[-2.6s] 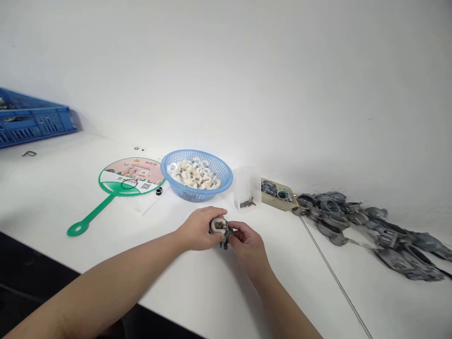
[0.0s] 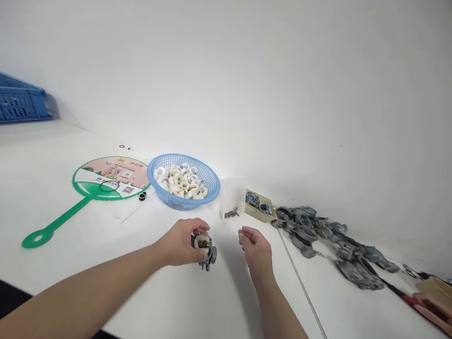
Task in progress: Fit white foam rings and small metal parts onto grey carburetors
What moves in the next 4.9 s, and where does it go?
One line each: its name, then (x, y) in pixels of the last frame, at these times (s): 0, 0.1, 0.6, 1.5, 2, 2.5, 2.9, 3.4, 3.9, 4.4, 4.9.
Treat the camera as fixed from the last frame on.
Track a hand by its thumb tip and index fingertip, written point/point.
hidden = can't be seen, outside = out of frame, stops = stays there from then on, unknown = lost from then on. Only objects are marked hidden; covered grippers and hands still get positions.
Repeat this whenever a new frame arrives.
right hand: (240, 231)/(239, 227) (240, 223)/(239, 218) (234, 217)/(226, 215) (239, 219)/(232, 212) (236, 218)/(231, 216) (235, 217)/(231, 217) (234, 217)/(231, 218) stops

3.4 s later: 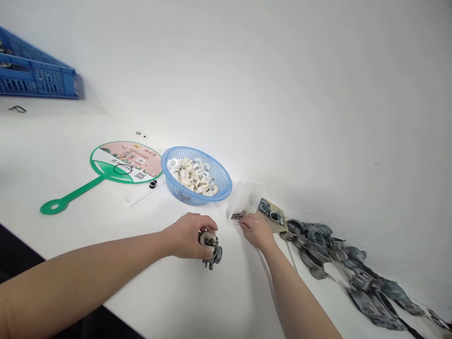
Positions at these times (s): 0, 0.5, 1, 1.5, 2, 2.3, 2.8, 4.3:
small metal pin: hidden hidden hidden hidden (236, 249) (220, 261) (218, 254) (216, 250)
right hand: (243, 222)/(239, 224) (243, 223)/(240, 225) (243, 222)/(241, 224) (245, 223)/(242, 225) (239, 253)/(238, 258) (219, 258)/(225, 258) (216, 253)/(224, 252) (219, 253)/(224, 251)

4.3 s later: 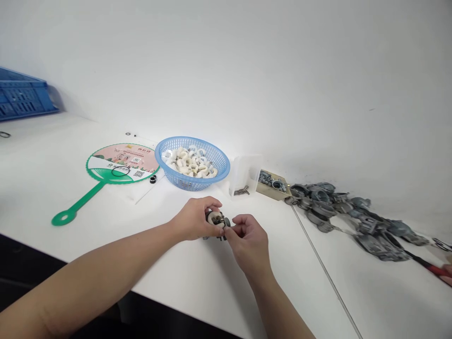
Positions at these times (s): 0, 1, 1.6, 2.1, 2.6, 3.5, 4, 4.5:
right hand: (228, 227)/(232, 225) (227, 230)/(226, 224) (226, 230)/(226, 231) (226, 230)/(228, 222) (226, 230)/(229, 216) (228, 228)/(231, 209) (227, 235)/(235, 202) (219, 243)/(223, 208)

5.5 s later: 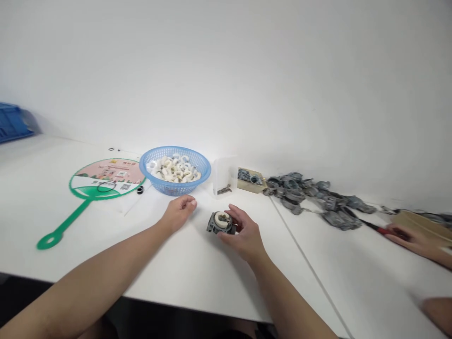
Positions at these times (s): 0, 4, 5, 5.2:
left hand: (195, 201)/(195, 203) (194, 192)/(192, 192) stops
right hand: (219, 231)/(228, 205) (178, 206)/(175, 193) (182, 208)/(179, 196) (182, 210)/(180, 194)

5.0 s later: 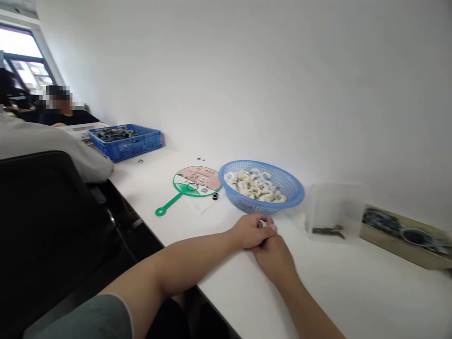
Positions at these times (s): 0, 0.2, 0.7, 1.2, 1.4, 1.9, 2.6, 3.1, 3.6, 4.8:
right hand: (256, 240)/(254, 224) (256, 242)/(256, 222) (262, 246)/(263, 223) (263, 244)/(264, 224) (264, 244)/(266, 225) (264, 243)/(267, 224) (265, 242)/(267, 225) (264, 244)/(266, 227) (264, 242)/(266, 225) (264, 245)/(265, 228)

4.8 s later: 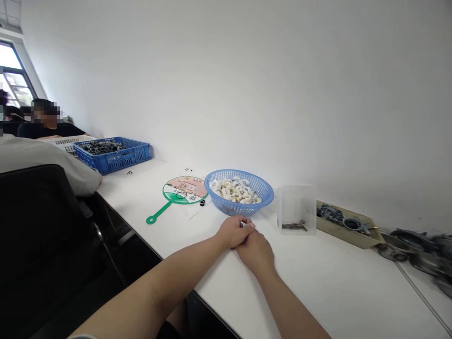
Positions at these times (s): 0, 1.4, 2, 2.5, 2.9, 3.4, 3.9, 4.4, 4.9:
right hand: (242, 239)/(243, 226) (243, 229)/(243, 221) (243, 231)/(243, 222) (243, 235)/(244, 223) (246, 237)/(246, 226) (247, 238)/(246, 227) unknown

